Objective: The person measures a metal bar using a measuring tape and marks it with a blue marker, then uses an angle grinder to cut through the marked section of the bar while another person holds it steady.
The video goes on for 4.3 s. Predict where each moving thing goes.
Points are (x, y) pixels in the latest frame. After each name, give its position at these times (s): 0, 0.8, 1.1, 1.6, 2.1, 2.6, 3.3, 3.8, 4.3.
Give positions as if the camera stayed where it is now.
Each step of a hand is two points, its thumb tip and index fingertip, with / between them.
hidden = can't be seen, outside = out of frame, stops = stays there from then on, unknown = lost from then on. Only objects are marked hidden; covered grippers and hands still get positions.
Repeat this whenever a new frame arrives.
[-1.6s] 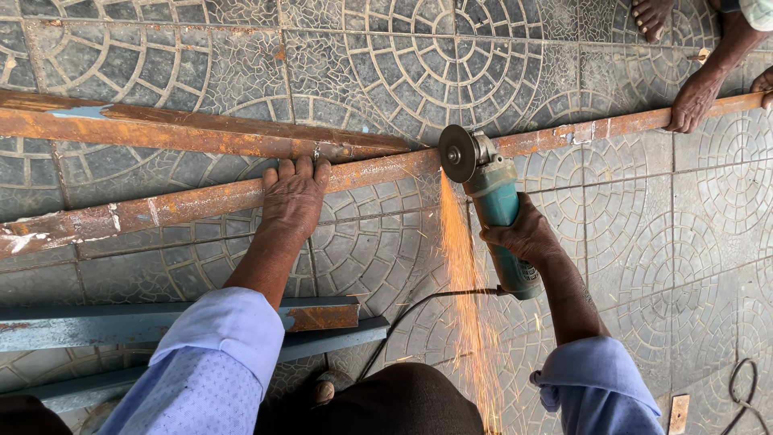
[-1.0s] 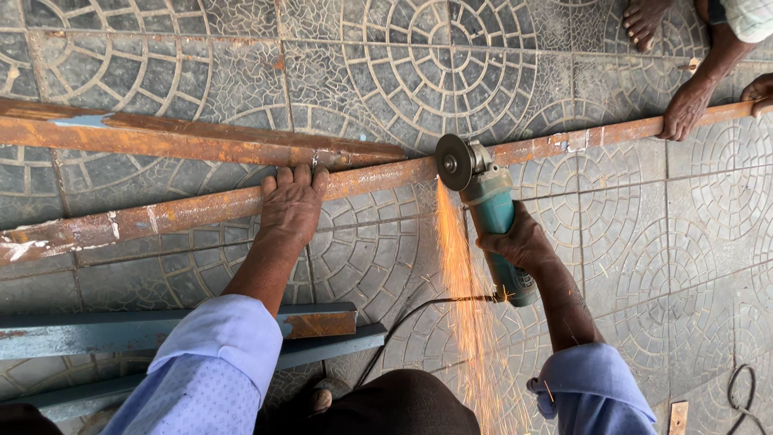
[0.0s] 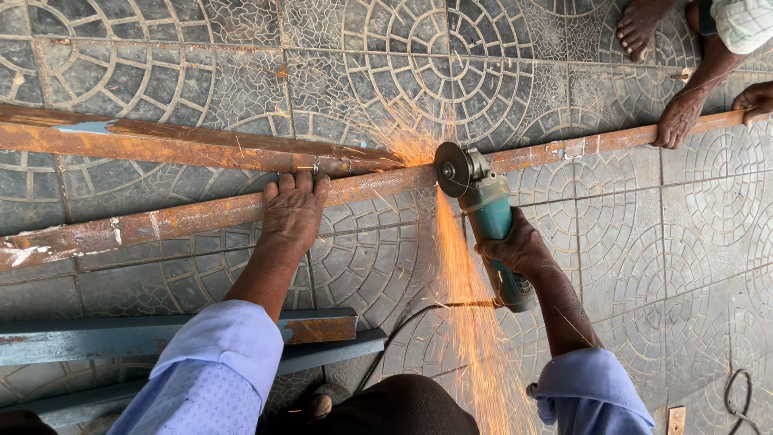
teal angle grinder: (488, 217) (503, 226) (490, 239) (486, 222) (485, 230) (486, 230) (499, 380) (492, 387) (486, 376)
long rusty metal bar: (424, 176) (430, 175) (427, 176) (424, 173) (424, 174) (425, 173) (436, 186) (425, 189) (404, 189)
left hand: (310, 205)/(323, 177) (311, 200)/(323, 176) (310, 199)/(320, 177) (309, 203)/(319, 174) (305, 199)/(317, 175) (307, 201)/(316, 173) (280, 246)/(255, 212) (235, 153)/(202, 126) (118, 264)/(123, 272)
right hand: (480, 251)/(503, 217) (493, 251)/(501, 231) (480, 267)/(498, 238) (477, 251)/(494, 219) (477, 262)/(497, 227) (476, 262)/(499, 224) (478, 408)/(496, 386) (474, 403)/(489, 386) (463, 401)/(478, 384)

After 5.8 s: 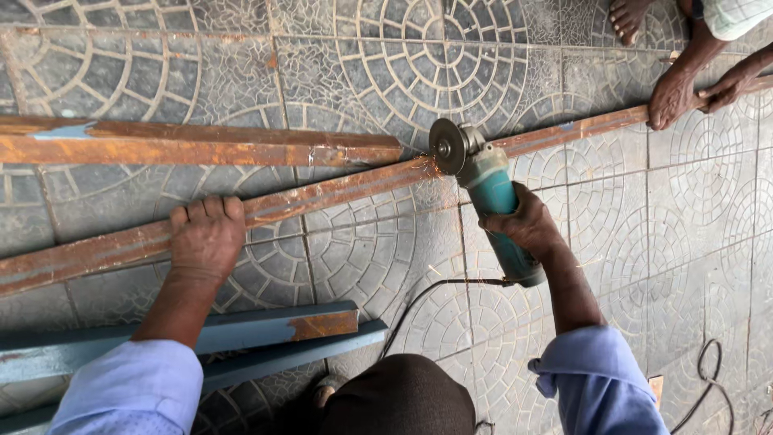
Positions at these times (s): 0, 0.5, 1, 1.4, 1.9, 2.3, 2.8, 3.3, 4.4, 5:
teal angle grinder: (490, 193) (491, 193) (493, 206) (493, 214) stops
right hand: (484, 221)/(498, 192) (482, 226)/(500, 191) (486, 238)/(507, 200) (485, 246)/(507, 209) stops

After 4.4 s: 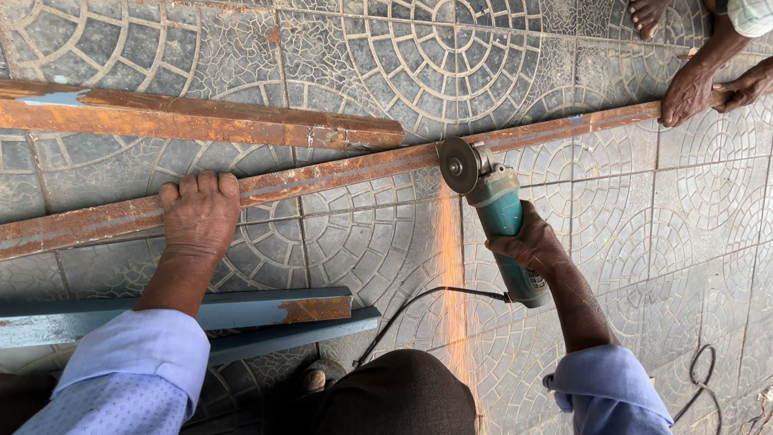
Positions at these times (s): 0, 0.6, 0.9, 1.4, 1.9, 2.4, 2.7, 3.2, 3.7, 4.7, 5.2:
teal angle grinder: (498, 213) (499, 210) (498, 209) (499, 208) (499, 206) (499, 205) (500, 206) (500, 205) (501, 203) (502, 203) (481, 205)
long rusty metal bar: (426, 156) (427, 155) (427, 155) (428, 154) (427, 154) (428, 153) (429, 153) (429, 153) (429, 154) (430, 156) (410, 161)
left hand: (219, 198)/(220, 185) (222, 198)/(221, 183) (223, 198)/(222, 184) (223, 200)/(222, 183) (223, 197)/(222, 183) (222, 198)/(222, 183) (224, 199)/(223, 183) (225, 195)/(223, 183) (226, 195)/(223, 182) (227, 197)/(225, 184) (228, 184)/(220, 194)

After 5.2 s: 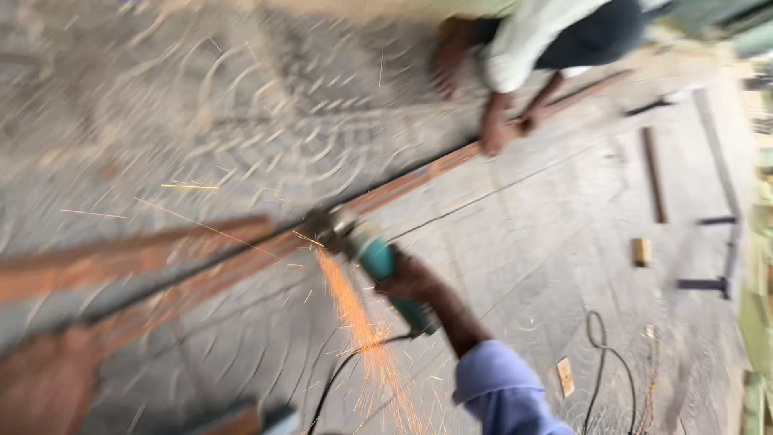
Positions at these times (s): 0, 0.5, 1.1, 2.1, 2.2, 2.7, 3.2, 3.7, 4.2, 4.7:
long rusty metal bar: (295, 239) (306, 225) (293, 230) stops
left hand: (90, 327)/(82, 341) (77, 322)/(63, 341) (52, 340)/(45, 356) (34, 348)/(31, 351) (34, 349)/(33, 350) (40, 346)/(31, 348) (41, 340)/(34, 342) (44, 338)/(36, 340) stops

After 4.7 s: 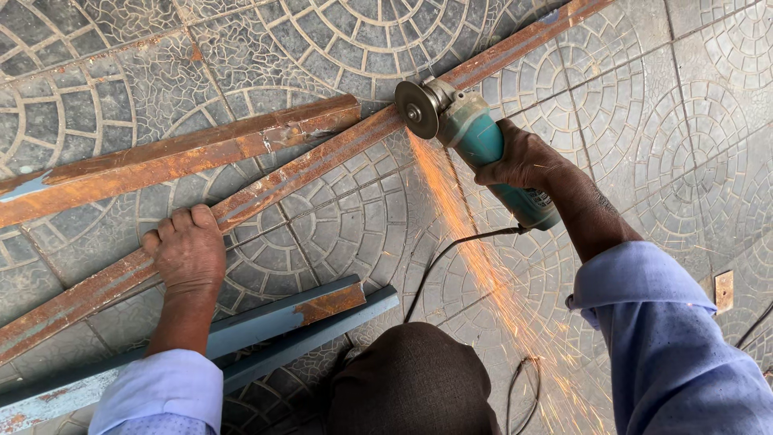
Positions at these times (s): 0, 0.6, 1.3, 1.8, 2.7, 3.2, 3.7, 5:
teal angle grinder: (477, 141) (477, 140) (462, 131) (467, 134) (470, 142) (469, 136) (472, 149) (488, 298)
left hand: (201, 222)/(198, 222) (204, 224)/(201, 221) (205, 224)/(203, 222) (204, 225)/(202, 226) (206, 227)/(202, 221) (206, 226)/(204, 219) (206, 227)/(204, 223) (229, 222)/(208, 216)
right hand: (480, 185)/(492, 134) (479, 183)/(492, 133) (464, 165)/(482, 127) (467, 176)/(486, 128) (472, 185)/(488, 137) (470, 179)/(488, 131) (469, 191)/(491, 143) (472, 325)/(487, 297)

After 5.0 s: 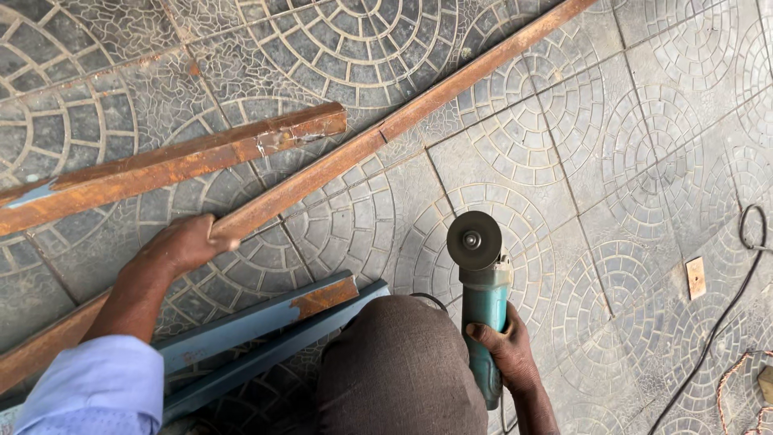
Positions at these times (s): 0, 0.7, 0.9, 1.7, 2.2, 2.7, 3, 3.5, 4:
teal angle grinder: (483, 302) (480, 288) (482, 289) (481, 285) (482, 286) (483, 285) (484, 277) (475, 218) (450, 165)
long rusty metal bar: (373, 139) (378, 132) (385, 133) (392, 138) (394, 145) (393, 137) (376, 115) (369, 101) (364, 100)
left hand: (235, 240)/(213, 236) (224, 241)/(212, 225) (220, 234)/(212, 223) (226, 239)/(219, 226) (228, 252)/(222, 226) (231, 259)/(223, 236) (234, 251)/(195, 211) (222, 237)/(182, 197) (207, 222)/(163, 162)
right hand: (471, 327)/(483, 303) (468, 311)/(477, 292) (467, 310)/(478, 291) (468, 303)/(480, 283) (468, 305)/(480, 289) (472, 306)/(482, 286) (471, 299)/(482, 279) (464, 247)/(483, 216) (441, 195)/(457, 168)

